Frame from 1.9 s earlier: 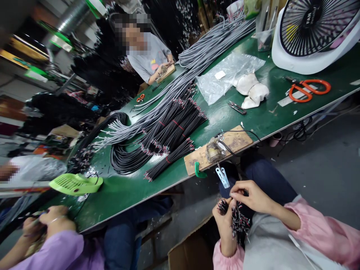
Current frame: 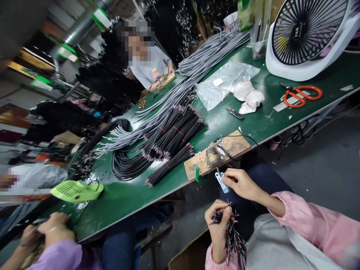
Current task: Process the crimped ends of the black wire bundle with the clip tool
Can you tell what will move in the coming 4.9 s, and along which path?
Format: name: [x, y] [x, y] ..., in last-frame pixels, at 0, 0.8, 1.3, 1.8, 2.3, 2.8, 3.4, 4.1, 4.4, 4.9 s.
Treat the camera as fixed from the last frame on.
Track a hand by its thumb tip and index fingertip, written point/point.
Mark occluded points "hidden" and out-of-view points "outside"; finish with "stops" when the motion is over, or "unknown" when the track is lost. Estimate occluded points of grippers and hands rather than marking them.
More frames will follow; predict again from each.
black wire bundle with red and white ends: [231, 231] [229, 219] [230, 226] [236, 229] [237, 230] [237, 229] [233, 230] [226, 223] [226, 223] [229, 223]
left hand: [229, 207]/[230, 210] [228, 197]/[229, 201] [229, 201]/[231, 209] unknown
right hand: [222, 177]/[226, 186] [222, 170]/[219, 185] [233, 182]/[232, 187] [232, 195]/[234, 199] [236, 194]/[238, 199] [237, 201]/[238, 205] [232, 203]/[239, 208] [222, 171]/[220, 184] stops

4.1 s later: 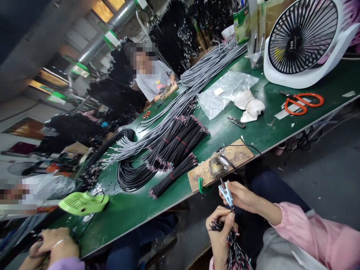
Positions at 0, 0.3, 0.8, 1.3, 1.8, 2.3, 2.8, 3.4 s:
black wire bundle with red and white ends: [232, 240] [232, 240] [236, 240] [237, 240] [239, 247] [245, 257] [243, 254] [237, 241]
left hand: [232, 214]/[233, 217] [232, 211]/[234, 218] [233, 212]/[234, 216] [234, 212]/[235, 216] [235, 216]/[236, 219] [243, 226]/[244, 231] [238, 222]/[239, 227] [232, 210]/[233, 213]
right hand: [226, 182]/[224, 196] [224, 183]/[225, 194] [224, 184]/[225, 195] [226, 182]/[225, 195] [236, 188]/[234, 200] [240, 218]/[239, 220] [225, 191]/[233, 200] [225, 183]/[221, 199]

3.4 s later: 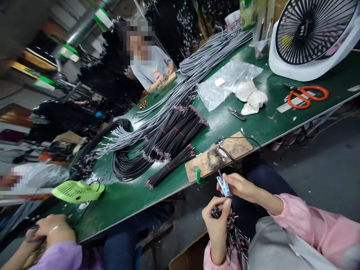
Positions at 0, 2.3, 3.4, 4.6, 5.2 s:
black wire bundle with red and white ends: [232, 229] hidden [244, 242] [230, 235] [231, 228]
right hand: [223, 174]/[218, 189] [247, 190]/[247, 171] [239, 206]/[239, 209] [224, 175]/[220, 187] [231, 169]/[225, 184]

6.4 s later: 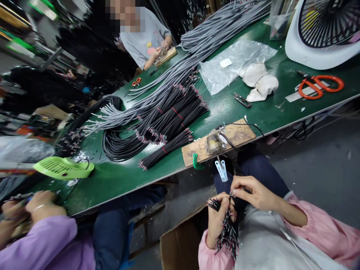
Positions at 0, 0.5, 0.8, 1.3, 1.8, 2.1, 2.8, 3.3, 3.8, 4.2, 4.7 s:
black wire bundle with red and white ends: [228, 225] [234, 225] [228, 227] [226, 224] [225, 225] [226, 224] [225, 222] [223, 212] [225, 214] [228, 220] [228, 223]
left hand: [228, 197]/[232, 206] [238, 200]/[235, 206] [229, 197]/[228, 203] [227, 195]/[228, 202] [227, 194]/[227, 202] [229, 195]/[228, 203] [228, 194]/[229, 200] [225, 188]/[225, 190] [227, 188]/[227, 192] [232, 193]/[233, 201] [228, 195]/[228, 201]
right hand: [233, 192]/[234, 197] [227, 196]/[228, 199] [229, 186]/[233, 193] [230, 188]/[229, 190] [232, 189]/[227, 187] [231, 190]/[226, 189] [228, 183]/[229, 187] [220, 162]/[216, 173] [231, 160]/[224, 170] [230, 186]/[230, 188] [231, 187]/[233, 191]

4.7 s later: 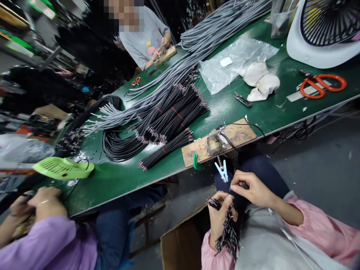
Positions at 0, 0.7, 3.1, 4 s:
right hand: [232, 187]/[233, 192] [232, 189]/[232, 195] [233, 191]/[230, 195] [219, 164]/[218, 174]

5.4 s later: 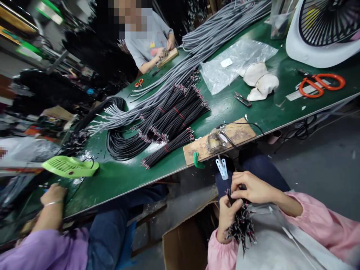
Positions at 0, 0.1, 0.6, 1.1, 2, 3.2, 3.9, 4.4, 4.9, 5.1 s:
black wire bundle with red and white ends: [240, 218] [237, 216] [238, 224] [233, 226] [233, 225] [226, 210] [229, 210] [234, 221] [231, 223] [232, 224]
left hand: [239, 199]/[237, 196] [235, 197]/[236, 198] [238, 199]/[232, 208] [235, 198]/[233, 206] [232, 195]/[228, 203] [224, 186]/[225, 190] [229, 188]/[229, 194] [235, 195]/[232, 197] [231, 196]/[232, 201] [232, 196]/[232, 203]
right hand: [231, 194]/[234, 197] [232, 190]/[235, 195] [236, 190]/[235, 194] [238, 190]/[237, 194] [236, 188]/[231, 188] [222, 158]/[217, 170] [228, 169]/[226, 177] [227, 189]/[229, 192] [234, 187]/[233, 191] [234, 188]/[234, 192]

